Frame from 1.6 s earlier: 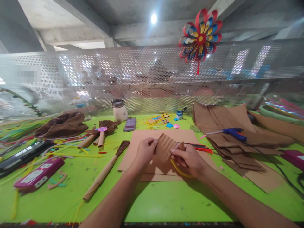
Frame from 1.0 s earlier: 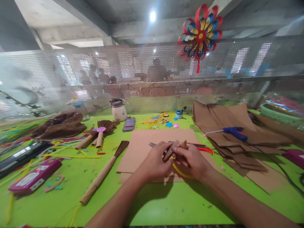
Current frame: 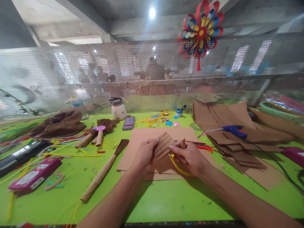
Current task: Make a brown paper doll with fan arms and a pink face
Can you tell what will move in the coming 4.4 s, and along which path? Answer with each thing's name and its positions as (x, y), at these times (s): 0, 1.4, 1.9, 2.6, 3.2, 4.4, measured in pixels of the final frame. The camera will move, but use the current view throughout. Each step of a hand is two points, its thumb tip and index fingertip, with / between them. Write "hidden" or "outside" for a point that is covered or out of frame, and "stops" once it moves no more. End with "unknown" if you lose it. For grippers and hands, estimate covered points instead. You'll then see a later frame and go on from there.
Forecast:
pleated brown paper piece: (163, 145) (157, 136) (151, 134) (143, 131) (139, 129) (147, 129)
scissors with red and yellow handles: (174, 160) (174, 153) (171, 155) (170, 147) (161, 150) (165, 153)
left hand: (161, 139)/(164, 141) (153, 134)/(155, 133) (147, 133)/(149, 132) (139, 130)/(142, 130) (135, 128)/(138, 129) (143, 130)/(146, 127)
right hand: (170, 147)/(177, 152) (180, 156)/(181, 149) (182, 165)/(176, 155) (173, 157)/(169, 149) (161, 156)/(166, 156) (161, 158)/(165, 156)

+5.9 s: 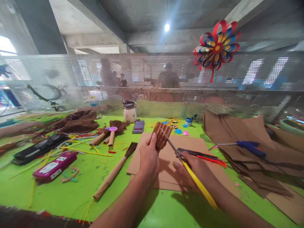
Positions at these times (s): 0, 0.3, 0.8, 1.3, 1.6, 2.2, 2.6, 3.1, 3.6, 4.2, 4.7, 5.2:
pleated brown paper piece: (161, 136) (161, 135) (161, 135) (161, 136) (166, 139) (171, 140) stops
left hand: (158, 134)/(159, 131) (158, 135)/(159, 131) (158, 134)/(158, 131) (158, 135)/(159, 135) (162, 137)/(165, 136) (168, 139)/(171, 140) (166, 139)/(171, 140) (168, 140)/(171, 142) stops
right hand: (176, 164)/(176, 162) (177, 165)/(179, 165) (177, 164)/(178, 164) (178, 165)/(179, 167) (178, 165)/(179, 165) (180, 161)/(179, 162) (182, 162)/(180, 164) (180, 165)/(179, 163) (180, 161)/(179, 163) stops

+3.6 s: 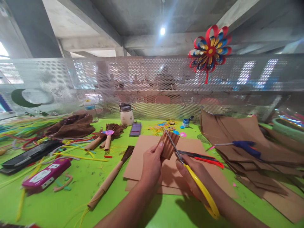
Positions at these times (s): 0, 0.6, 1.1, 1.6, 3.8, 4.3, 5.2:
pleated brown paper piece: (169, 144) (169, 144) (168, 144) (167, 145) (163, 150) (174, 161) (177, 163)
scissors with red and yellow handles: (183, 163) (182, 162) (182, 162) (182, 162) (198, 156) (202, 156) (202, 156)
left hand: (165, 143)/(169, 145) (165, 143)/(169, 144) (166, 143)/(169, 142) (165, 143)/(168, 144) (165, 146)/(163, 150) (178, 156)/(177, 160) (178, 156)/(177, 160)
right hand: (178, 164)/(177, 166) (177, 163)/(176, 167) (177, 162)/(175, 165) (177, 162)/(175, 166) (197, 157)/(197, 152) (177, 157)/(177, 157) (179, 158)/(180, 159)

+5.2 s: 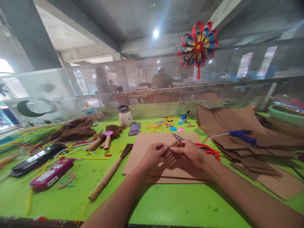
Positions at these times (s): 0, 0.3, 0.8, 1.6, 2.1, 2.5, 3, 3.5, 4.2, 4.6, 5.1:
pleated brown paper piece: (170, 154) (172, 154) (172, 155) (172, 154) (170, 150) (171, 150) (171, 149) (171, 149) (171, 148) (174, 146) (173, 145)
left hand: (171, 147)/(170, 152) (170, 148)/(170, 153) (169, 150)/(173, 155) (169, 151)/(172, 154) (169, 149)/(171, 153) (172, 152)/(174, 151) (171, 149)/(173, 151) (172, 150)/(175, 149) (175, 150)/(176, 151) (176, 150)/(174, 142) (176, 148)/(173, 156)

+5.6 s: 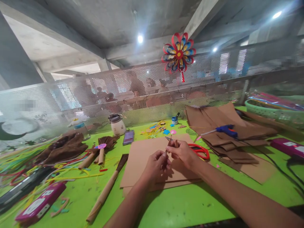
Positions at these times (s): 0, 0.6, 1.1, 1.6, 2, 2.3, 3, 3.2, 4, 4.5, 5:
pleated brown paper piece: (166, 154) (167, 153) (165, 155) (162, 157) (162, 152) (162, 155) (163, 152) (164, 149) (163, 148) (163, 156) (158, 154)
small folded brown paper fan: (174, 144) (173, 145) (172, 149) (168, 159) (171, 150) (169, 153) (171, 147) (172, 145) (176, 146) (173, 149) (174, 148)
left hand: (169, 153)/(168, 159) (169, 154)/(169, 161) (166, 157)/(167, 161) (162, 157)/(162, 161) (163, 156)/(163, 160) (162, 157)/(162, 161) (165, 155)/(166, 159) (163, 155)/(164, 159) (159, 154)/(160, 159) (166, 162)/(169, 156) (168, 159)/(169, 153)
right hand: (166, 147)/(172, 150) (165, 150)/(170, 152) (164, 153)/(168, 157) (164, 161)/(162, 163) (164, 154)/(162, 153) (162, 154)/(162, 159) (163, 152)/(164, 154) (165, 149)/(164, 149) (173, 137)/(172, 141) (165, 152)/(169, 157) (172, 139)/(167, 141)

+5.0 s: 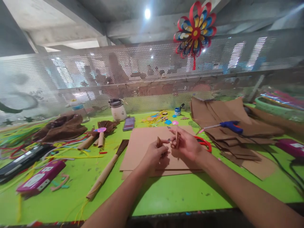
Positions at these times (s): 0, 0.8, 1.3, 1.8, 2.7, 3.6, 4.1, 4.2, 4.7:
small folded brown paper fan: (177, 138) (170, 138) stops
left hand: (170, 148)/(170, 143) (169, 145)/(169, 148) (164, 143)/(165, 150) (166, 148)/(166, 154) (168, 148)/(170, 153) (169, 145)/(169, 155) (167, 145)/(168, 154) (166, 145)/(167, 155) (168, 149)/(169, 154)
right hand: (176, 129)/(170, 131) (171, 138)/(169, 128) (167, 141)/(167, 143) (168, 142)/(167, 144) (168, 144)/(171, 148) (168, 142)/(171, 145) (171, 138)/(171, 143) (172, 138)/(172, 143) (172, 144)/(173, 148)

